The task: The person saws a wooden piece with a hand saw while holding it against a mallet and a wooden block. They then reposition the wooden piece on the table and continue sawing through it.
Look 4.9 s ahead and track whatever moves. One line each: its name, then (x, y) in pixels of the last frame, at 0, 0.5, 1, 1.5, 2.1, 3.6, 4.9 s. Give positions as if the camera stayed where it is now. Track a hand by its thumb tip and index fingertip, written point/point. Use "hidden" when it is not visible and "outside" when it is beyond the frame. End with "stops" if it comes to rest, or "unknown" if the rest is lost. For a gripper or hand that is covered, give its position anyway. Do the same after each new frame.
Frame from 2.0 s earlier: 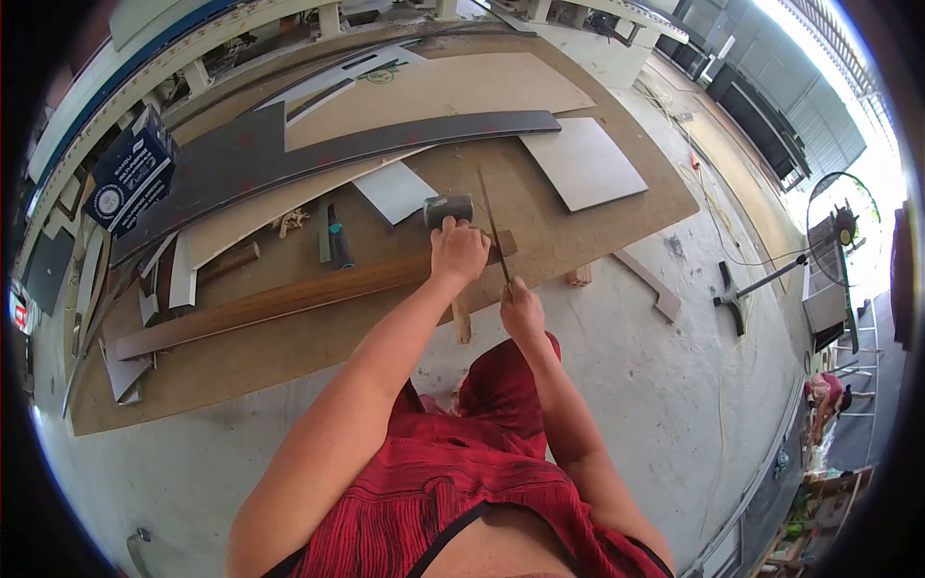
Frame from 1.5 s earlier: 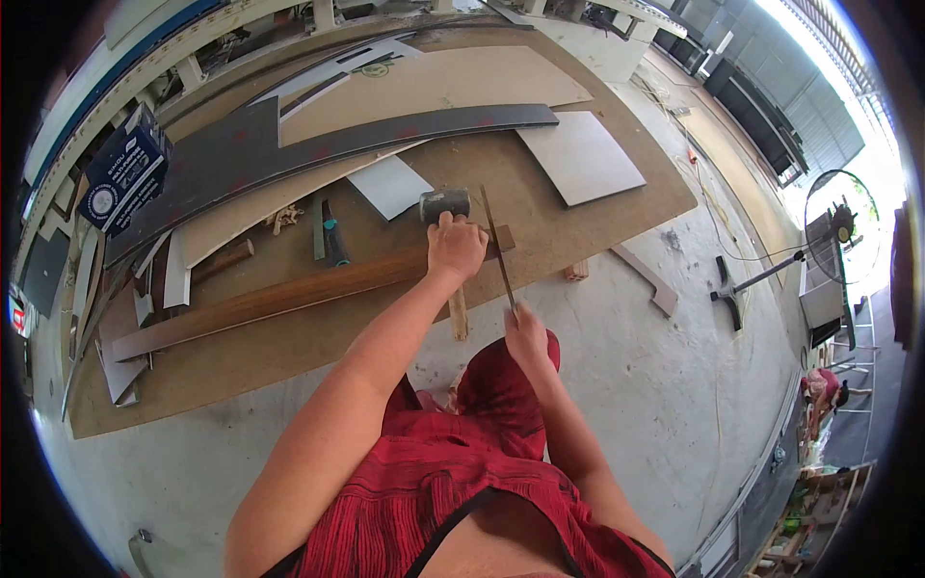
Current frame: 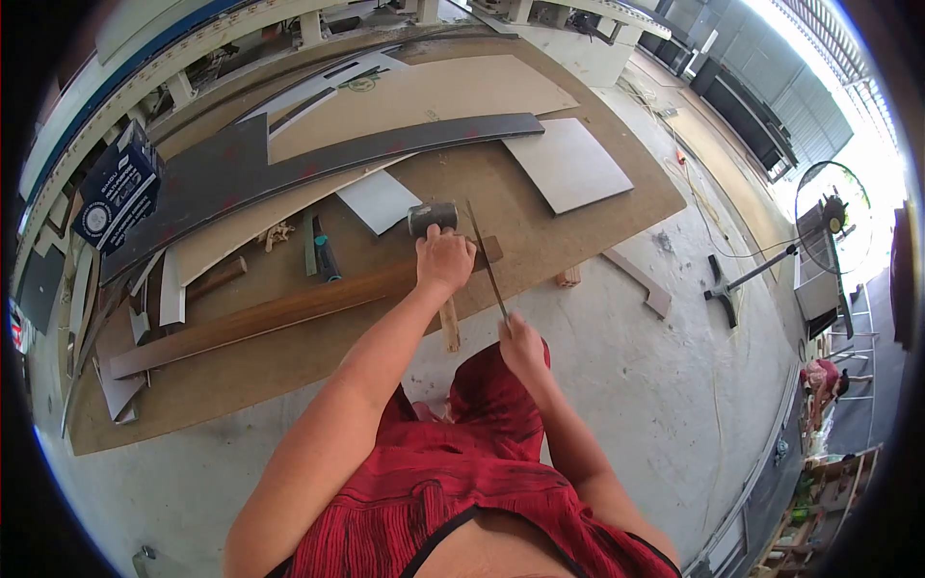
hand saw with narrow blade: (493, 283) (485, 256) (491, 275) (505, 321) (506, 328) (489, 272) (487, 265)
right hand: (502, 324)/(509, 328) (495, 299)/(502, 303) (500, 318)/(508, 320) (513, 360)/(520, 365) (512, 368)/(518, 369) (500, 314)/(506, 317) (498, 310)/(505, 313)

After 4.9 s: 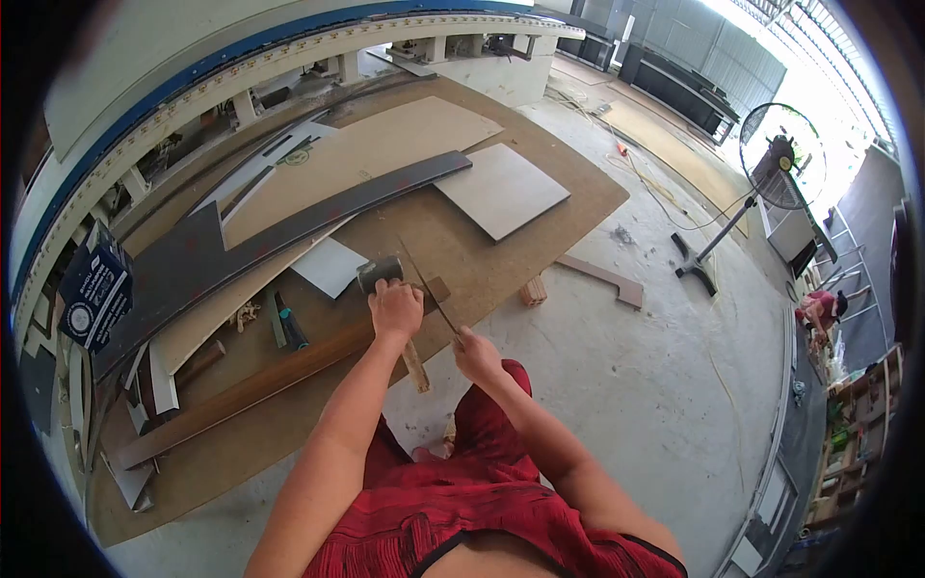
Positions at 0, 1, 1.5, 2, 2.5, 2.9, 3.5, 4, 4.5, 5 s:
hand saw with narrow blade: (438, 305) (467, 356) (439, 309) (467, 358) (468, 358) (468, 358) (468, 358) (468, 357) (468, 358) (437, 304)
right hand: (458, 344)/(465, 345) (482, 391)/(490, 393) (457, 348)/(465, 349) (484, 396)/(494, 399) (483, 396)/(494, 399) (483, 396)/(493, 399) (483, 396)/(494, 399) (483, 395)/(493, 399) (483, 396)/(493, 398) (453, 338)/(460, 339)

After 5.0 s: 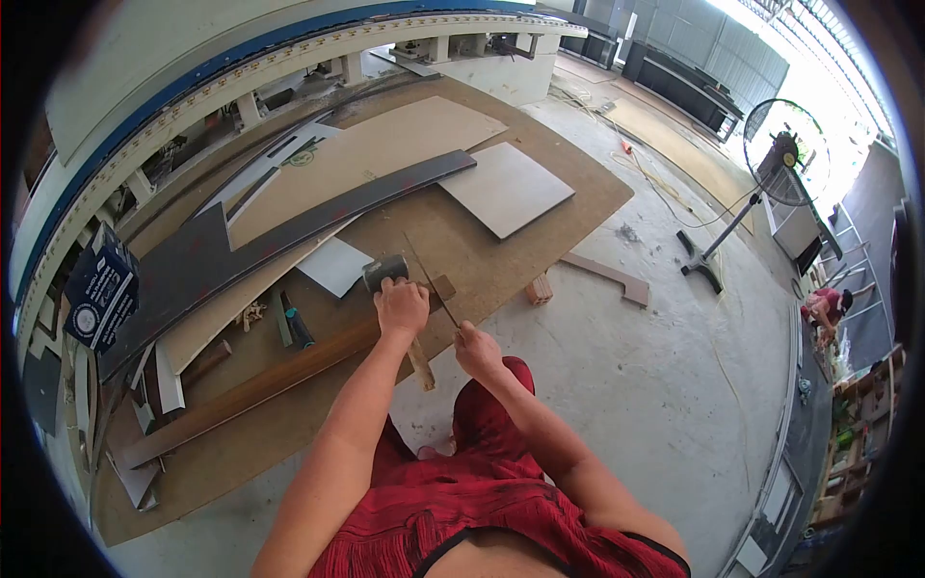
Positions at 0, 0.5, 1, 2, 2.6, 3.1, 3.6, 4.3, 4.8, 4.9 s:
hand saw with narrow blade: (442, 302) (452, 315) (477, 356) (444, 300) (441, 295) (474, 338) (480, 359) (482, 359) (466, 333) (475, 352)
right hand: (458, 336)/(466, 337) (466, 348)/(474, 350) (489, 388)/(498, 390) (458, 335)/(464, 334) (456, 331)/(461, 338) (484, 368)/(489, 374) (489, 390)/(497, 393) (491, 390)/(498, 394) (476, 368)/(483, 373) (482, 383)/(490, 389)

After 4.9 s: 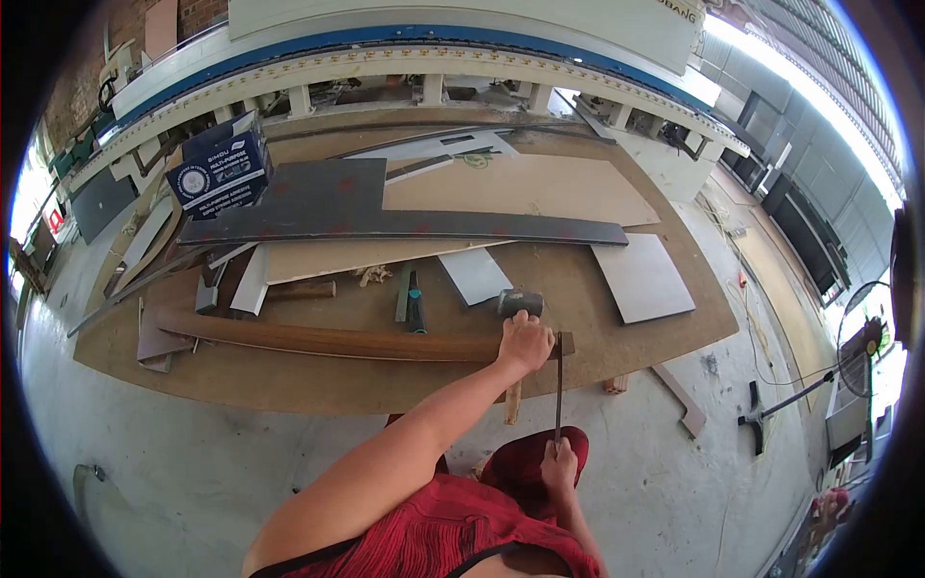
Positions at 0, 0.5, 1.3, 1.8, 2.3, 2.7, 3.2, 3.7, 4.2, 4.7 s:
hand saw with narrow blade: (559, 410) (560, 369) (561, 401) (560, 357) (560, 366) (560, 423) (559, 385) (558, 356) (555, 390) (558, 400)
right hand: (551, 439)/(553, 447) (554, 403)/(556, 411) (553, 433)/(557, 439) (554, 391)/(556, 398) (556, 398)/(558, 403) (553, 445)/(559, 454) (555, 418)/(559, 426) (553, 391)/(556, 397) (547, 421)/(551, 426) (553, 438)/(558, 446)

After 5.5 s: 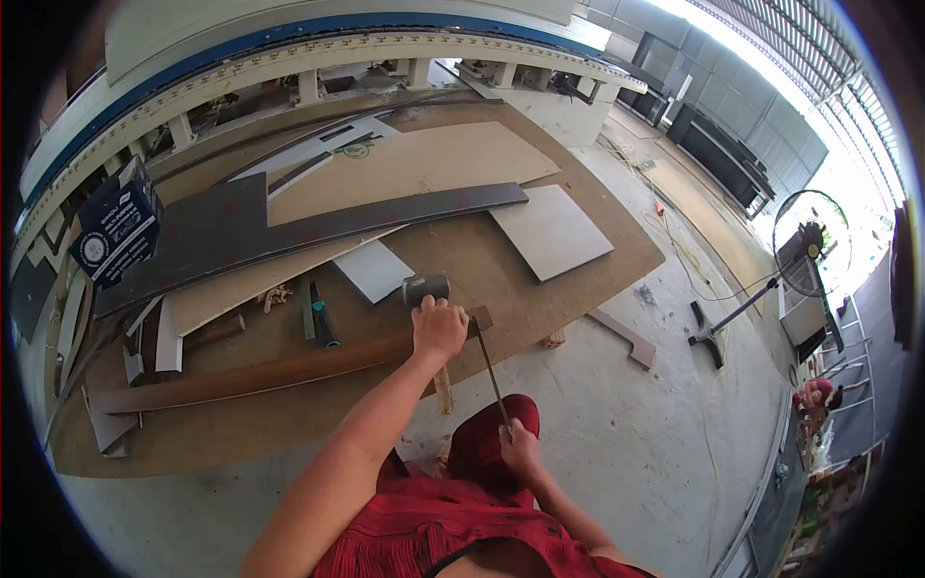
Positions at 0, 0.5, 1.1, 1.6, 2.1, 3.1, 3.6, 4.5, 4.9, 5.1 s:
hand saw with narrow blade: (496, 389) (482, 347) (476, 326) (485, 355) (496, 393) (480, 344) (492, 380) (478, 337) (498, 396) (481, 342)
right hand: (501, 424)/(509, 429) (489, 382)/(496, 384) (483, 364)/(490, 368) (491, 391)/(498, 396) (503, 429)/(509, 432) (486, 371)/(491, 375) (498, 414)/(504, 417) (484, 365)/(489, 368) (504, 426)/(510, 430) (489, 375)/(493, 379)

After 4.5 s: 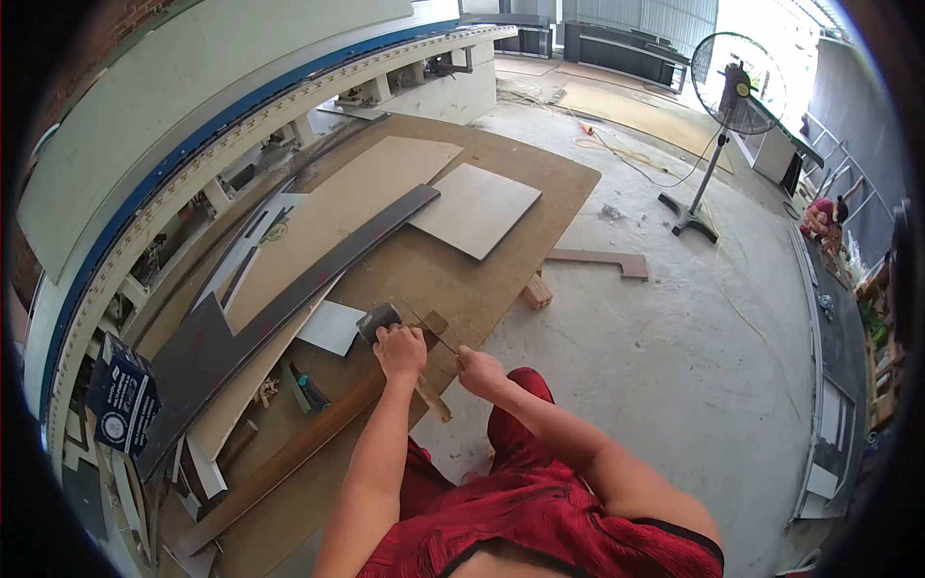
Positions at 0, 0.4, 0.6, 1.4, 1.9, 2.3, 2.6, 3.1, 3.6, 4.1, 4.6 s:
hand saw with narrow blade: (441, 341) (487, 383) (446, 344) (431, 329) (446, 343) (487, 381) (444, 340) (483, 377) (465, 359) (440, 334) (469, 356)
right hand: (459, 362)/(466, 362) (506, 408)/(515, 409) (467, 370)/(475, 370) (456, 358)/(463, 356) (468, 370)/(477, 370) (502, 405)/(511, 406) (464, 366)/(474, 367) (498, 402)/(509, 402) (484, 386)/(494, 390) (452, 354)/(462, 362) (485, 379)/(493, 385)

